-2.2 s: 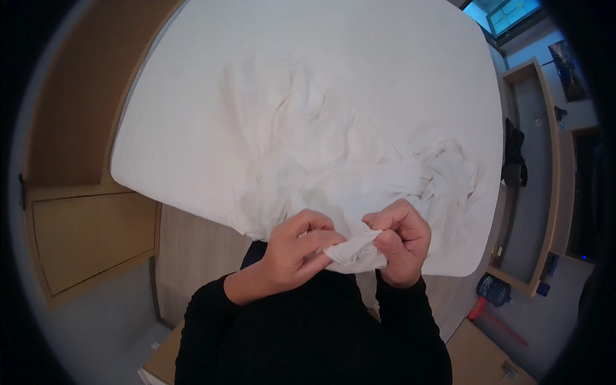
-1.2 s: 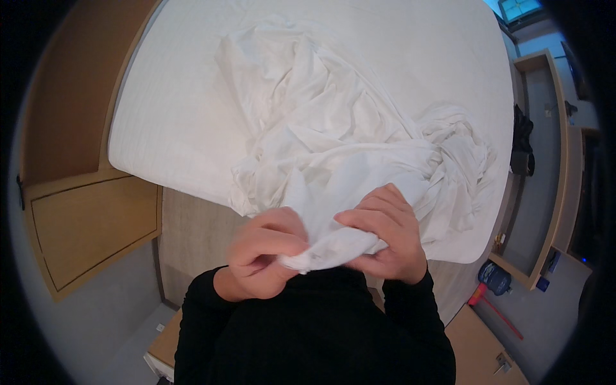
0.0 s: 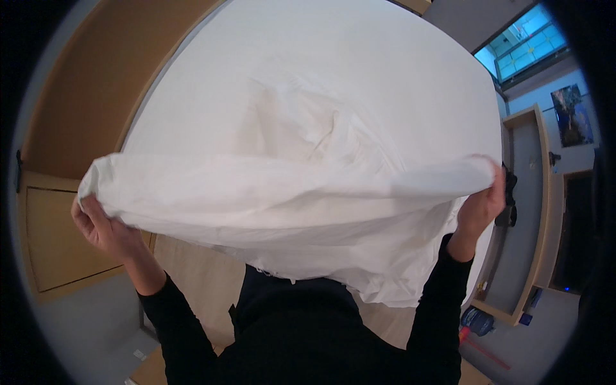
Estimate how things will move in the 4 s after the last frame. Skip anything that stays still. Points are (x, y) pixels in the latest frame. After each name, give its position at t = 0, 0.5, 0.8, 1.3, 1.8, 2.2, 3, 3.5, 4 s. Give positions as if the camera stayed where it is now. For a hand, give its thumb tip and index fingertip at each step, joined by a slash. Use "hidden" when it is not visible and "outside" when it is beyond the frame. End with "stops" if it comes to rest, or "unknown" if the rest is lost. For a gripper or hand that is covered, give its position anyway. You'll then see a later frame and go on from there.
white bed sheet: (322, 197) (229, 138) (260, 132) (304, 104) (279, 87) (290, 97) (283, 103) (292, 100) (307, 125)
left hand: (83, 202)/(85, 192) (183, 142)/(184, 130) (240, 174)/(234, 141) (264, 185)/(264, 173) (238, 38)/(236, 40) (262, 84)/(266, 85) (277, 163)/(282, 163) (279, 111)/(277, 104) (278, 194)/(278, 189)
right hand: (481, 171)/(478, 158) (202, 158)/(204, 109) (242, 134)/(236, 126) outside (297, 11)/outside (263, 96)/(266, 98) (292, 28)/(297, 24) (286, 131)/(289, 131) (320, 111)/(319, 119)

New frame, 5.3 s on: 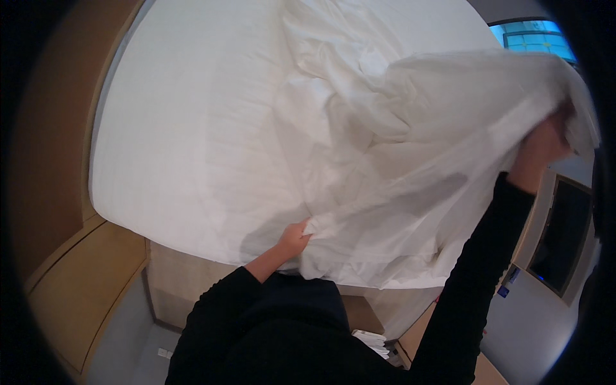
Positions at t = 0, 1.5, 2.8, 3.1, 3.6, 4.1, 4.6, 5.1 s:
white bed sheet: (395, 154) (394, 172) (339, 156) (326, 150) (324, 154) (363, 160) (238, 159) (127, 149)
left hand: (316, 231)/(316, 222) (309, 184)/(311, 176) (159, 231)/(149, 227) (225, 170)/(204, 153) (210, 189)/(195, 174) (264, 287)/(280, 273) (146, 236)/(144, 225) (107, 217)/(103, 213)
right hand: (542, 89)/(554, 89) (522, 248)/(527, 236) (215, 218)/(211, 208) (331, 151)/(339, 138) (353, 97)/(364, 95) (303, 114)/(314, 111) (282, 39)/(285, 31) outside

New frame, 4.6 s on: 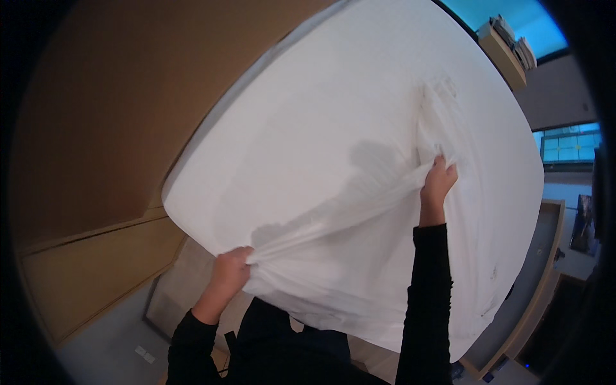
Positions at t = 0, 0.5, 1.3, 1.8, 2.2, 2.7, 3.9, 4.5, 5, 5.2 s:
white bed sheet: (395, 236) (281, 178) (291, 202) (296, 207) (292, 213) (302, 212) (379, 280) (383, 271) (390, 285) (401, 289)
left hand: (250, 262)/(252, 252) (188, 219)/(182, 211) (175, 218)/(170, 218) (187, 194)/(187, 192) (188, 223)/(187, 220) (179, 226)/(165, 223) (282, 302)/(285, 303) (303, 308)/(307, 305) (347, 320)/(355, 321) (326, 326)/(332, 328)
right hand: (436, 155)/(436, 147) (322, 16)/(325, 15) (289, 251)/(290, 241) (303, 234)/(305, 225) (306, 257)/(305, 251) (274, 287)/(275, 279) (383, 326)/(391, 323) (384, 321)/(388, 318) (382, 357)/(383, 358) (380, 361)/(382, 362)

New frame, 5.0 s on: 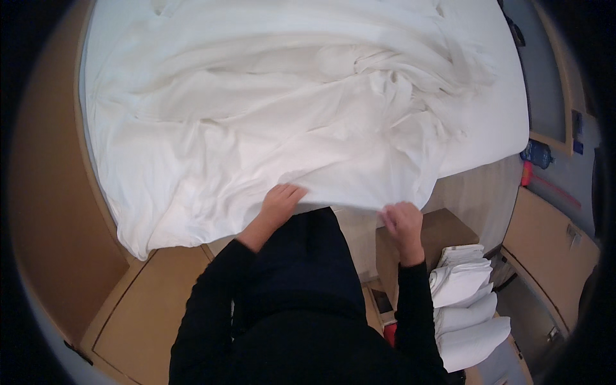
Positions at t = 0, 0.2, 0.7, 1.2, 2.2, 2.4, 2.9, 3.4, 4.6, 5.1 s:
white bed sheet: (284, 120) (298, 111) (358, 86) (389, 86) (424, 70) (421, 75) (533, 128) (507, 98) (497, 99) (424, 84)
left hand: (293, 198)/(302, 192) (262, 226)/(272, 223) (379, 198)/(384, 180) (417, 216)/(415, 213) (478, 210)/(487, 194) (492, 228)/(499, 216) (518, 254)/(517, 249) (530, 196)/(520, 172) (534, 206)/(539, 195) (498, 181)/(487, 183)
right hand: (380, 211)/(386, 211) (386, 218)/(389, 218) (415, 184)/(417, 182) (430, 145)/(419, 147) (482, 173)/(470, 174) (459, 137)/(447, 137) (571, 186)/(569, 172) (524, 202)/(524, 193) (557, 171)/(549, 166) (488, 119)/(488, 90)

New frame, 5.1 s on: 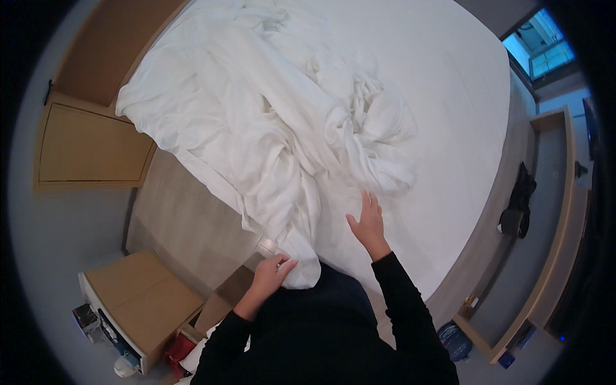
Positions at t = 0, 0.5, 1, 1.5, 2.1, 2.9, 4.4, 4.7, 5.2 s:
white bed sheet: (269, 125) (264, 117) (295, 95) (298, 95) (352, 150) (373, 189) (385, 235) (406, 246) (421, 247)
left hand: (296, 263)/(288, 258) (294, 207)/(280, 192) (309, 199)/(302, 189) (328, 253)/(331, 254) (374, 336)/(370, 328) (375, 326)/(388, 326) (345, 333)/(347, 331) (354, 338)/(355, 333) (410, 326)/(408, 313)
right hand: (345, 216)/(363, 189) (359, 150)/(372, 135) (449, 39)/(461, 35) (351, 198)/(341, 206) (460, 265)/(454, 257) (413, 303)/(415, 298) (469, 345)/(468, 333) (475, 345)/(474, 339) (411, 354)/(409, 347)

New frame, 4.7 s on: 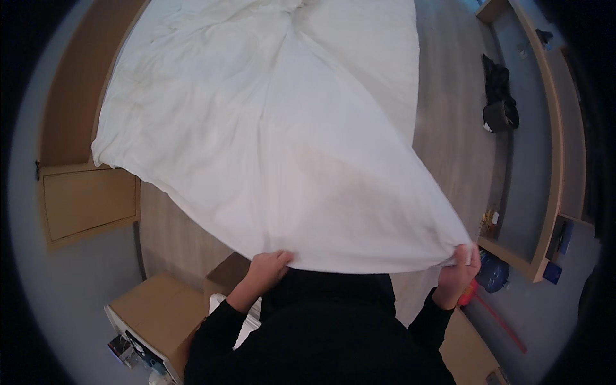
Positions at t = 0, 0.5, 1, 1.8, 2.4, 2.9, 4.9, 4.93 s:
white bed sheet: (269, 135) (238, 115) (205, 119) (238, 139) (263, 147) (243, 156) (261, 144) (259, 143)
left hand: (289, 267)/(286, 260) (321, 227)/(318, 214) (267, 235)/(265, 213) (306, 273)/(280, 257) (327, 273)/(325, 268) (274, 301)/(278, 281) (253, 298)/(251, 292) (253, 297)/(250, 292)
right hand: (461, 246)/(456, 236) (327, 265)/(317, 253) (298, 170)/(291, 144) (297, 136)/(280, 133) (323, 100)/(304, 103) (304, 188)/(287, 185) (375, 118)/(368, 113) (386, 120)/(380, 114)

